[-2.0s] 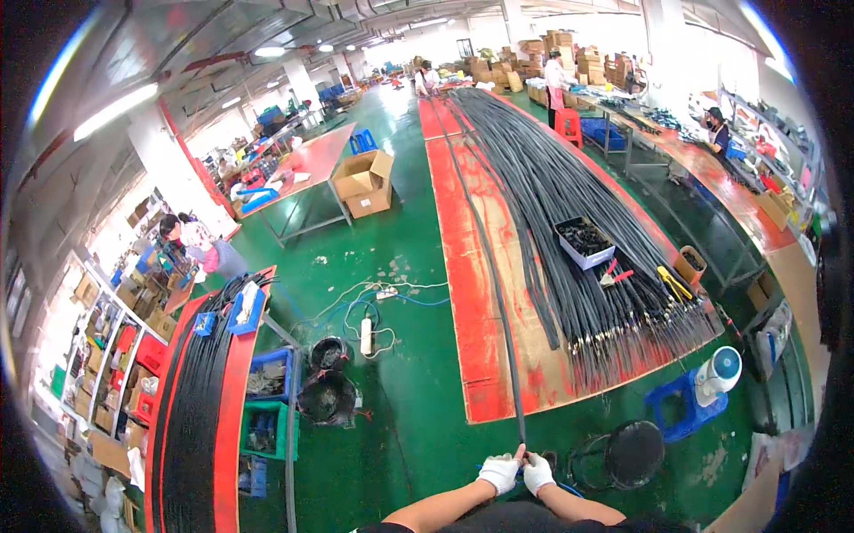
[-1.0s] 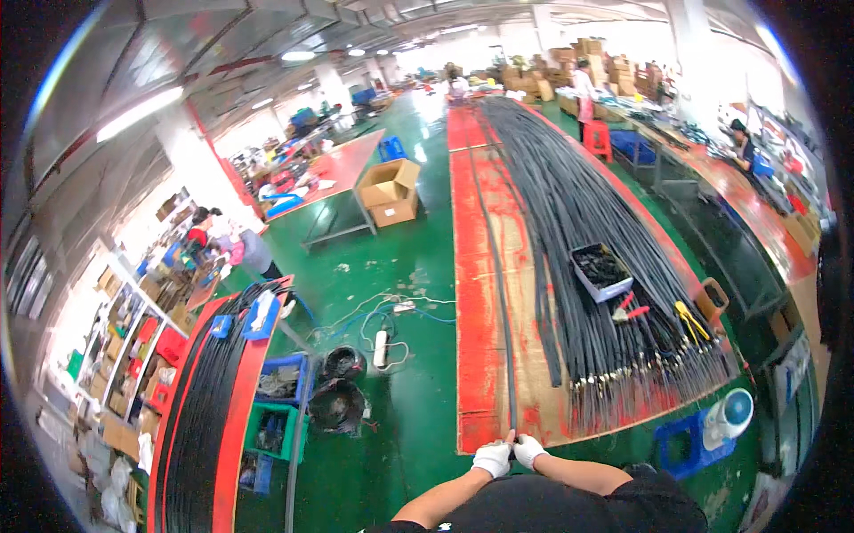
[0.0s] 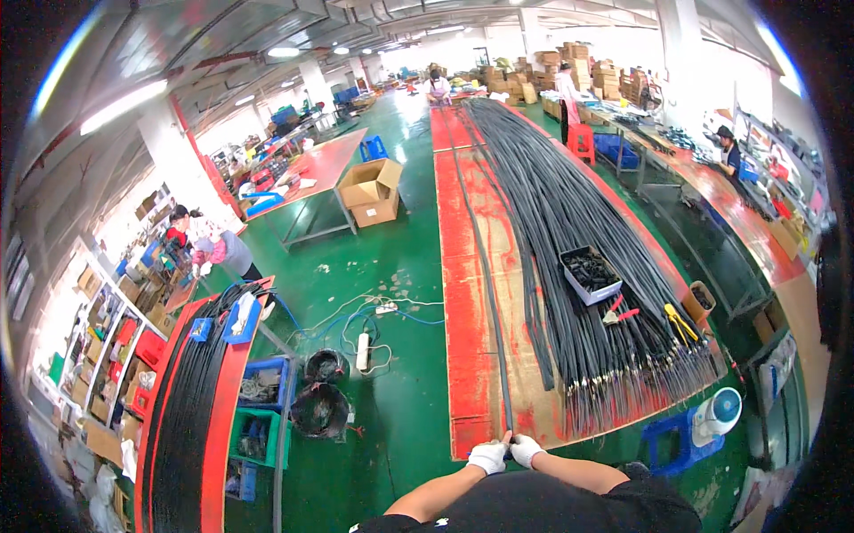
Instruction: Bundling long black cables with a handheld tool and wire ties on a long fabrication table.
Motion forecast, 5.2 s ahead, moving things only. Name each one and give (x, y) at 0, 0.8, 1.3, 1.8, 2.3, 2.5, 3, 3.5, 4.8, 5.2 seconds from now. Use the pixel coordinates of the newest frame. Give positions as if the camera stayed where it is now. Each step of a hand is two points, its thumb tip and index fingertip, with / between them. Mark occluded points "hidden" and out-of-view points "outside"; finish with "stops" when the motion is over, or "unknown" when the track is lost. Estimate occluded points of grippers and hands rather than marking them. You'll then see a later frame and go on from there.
right hand: (508, 443)/(510, 442) (508, 445)/(514, 442) (512, 442)/(514, 443) (512, 444)/(510, 444) (508, 444)/(507, 447) (505, 445)/(504, 445) (502, 447)/(500, 451) (505, 447)/(504, 448) (509, 476)/(502, 482) (499, 468)/(499, 470)

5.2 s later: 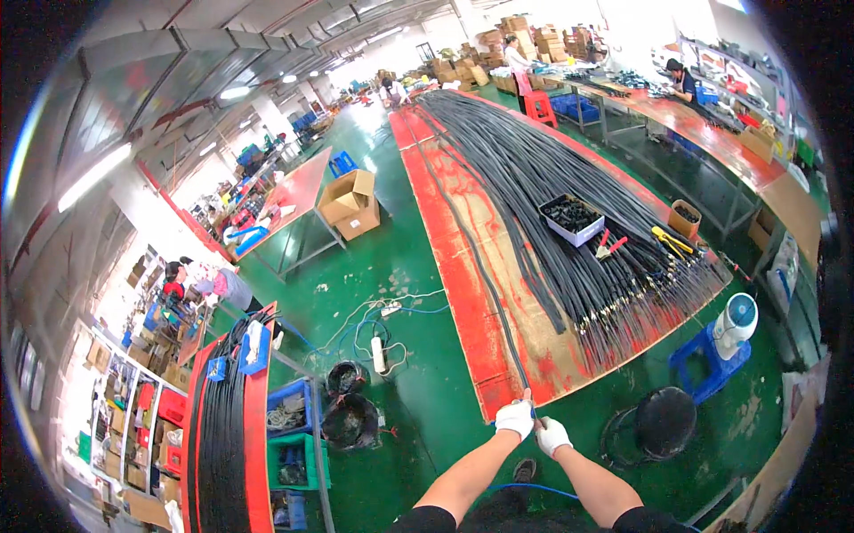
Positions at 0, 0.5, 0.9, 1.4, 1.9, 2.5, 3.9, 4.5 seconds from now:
left hand: (529, 414)/(526, 390) (527, 415)/(523, 396) (524, 419)/(519, 400) (524, 417)/(514, 402) (523, 415)/(517, 402) (526, 420)/(520, 404) stops

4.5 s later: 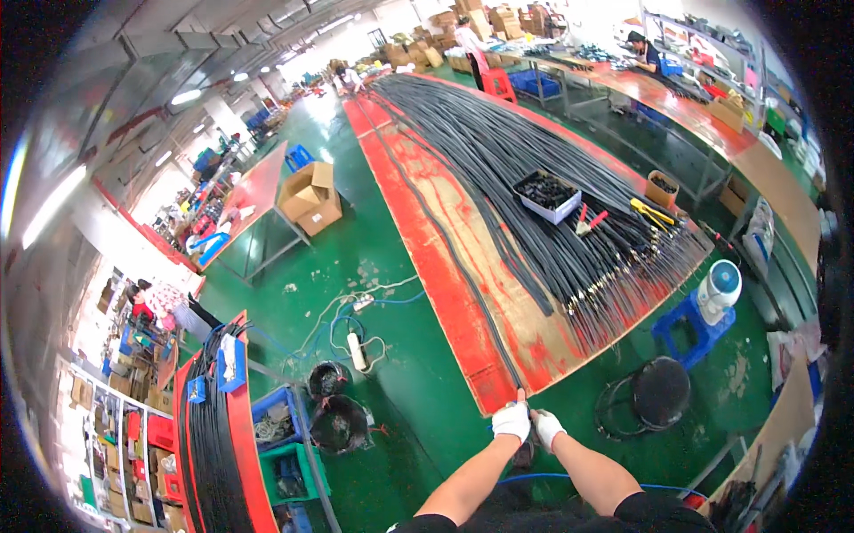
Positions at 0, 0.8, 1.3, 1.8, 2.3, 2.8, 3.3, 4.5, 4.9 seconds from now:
thin dark wire: hidden (533, 421) (537, 424) (533, 416) (538, 411) (533, 415) (547, 411) (536, 415) (533, 417)
left hand: (522, 410)/(519, 390) (521, 405)/(517, 388) (522, 395)/(518, 381) (519, 400)/(518, 382) (527, 394)/(523, 378) (517, 392)/(513, 376) (528, 385)/(524, 373) unknown
right hand: (532, 411)/(527, 414) (540, 430)/(533, 438) (543, 436)/(539, 444) (536, 425)/(532, 431) (544, 419)/(540, 425) (538, 429)/(534, 436) (552, 424)/(550, 433) (533, 441)/(538, 439) (537, 431)/(534, 438)

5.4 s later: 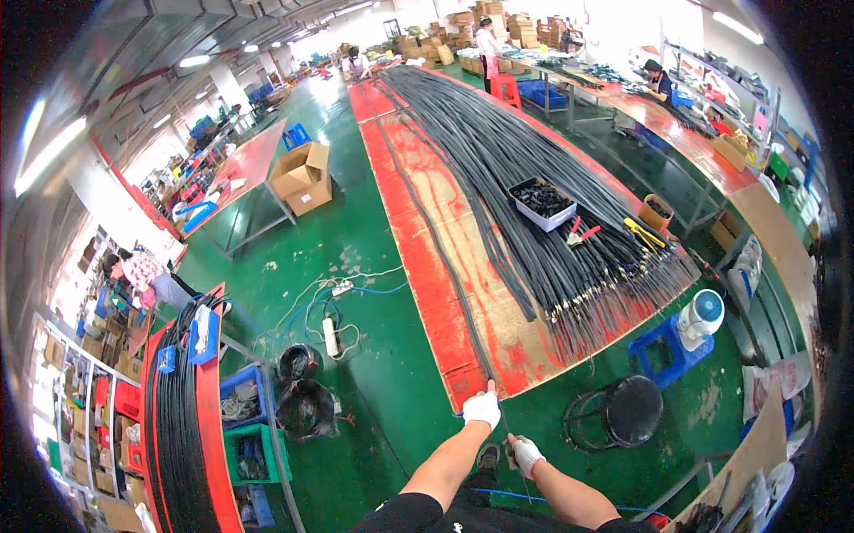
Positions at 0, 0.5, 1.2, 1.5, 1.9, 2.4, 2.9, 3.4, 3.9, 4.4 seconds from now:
long black sleeved cable: (431, 227) (437, 226) (419, 223) (416, 224) (421, 227) (436, 256) (436, 253) (441, 247) (440, 262) (444, 240)
thin dark wire: (507, 426) (516, 440) (507, 425) (486, 397) (506, 447) (504, 449) (517, 465) (500, 418) (525, 501) hidden
left hand: (491, 397)/(489, 383) (496, 395)/(491, 373) (473, 359)/(469, 345) (466, 358)/(464, 344) (473, 373)/(467, 351) (472, 366)/(467, 354) (480, 380)/(475, 361) (477, 371)/(473, 353) (477, 387)/(472, 368) (485, 392)/(483, 372)
right hand: (509, 433)/(505, 441) (503, 394)/(499, 397) (484, 365)/(479, 372) (491, 407)/(486, 414) (491, 388)/(484, 396) (524, 500)/(521, 503) (542, 523)/(537, 529) (503, 424)/(496, 433) outside (505, 431)/(503, 435)

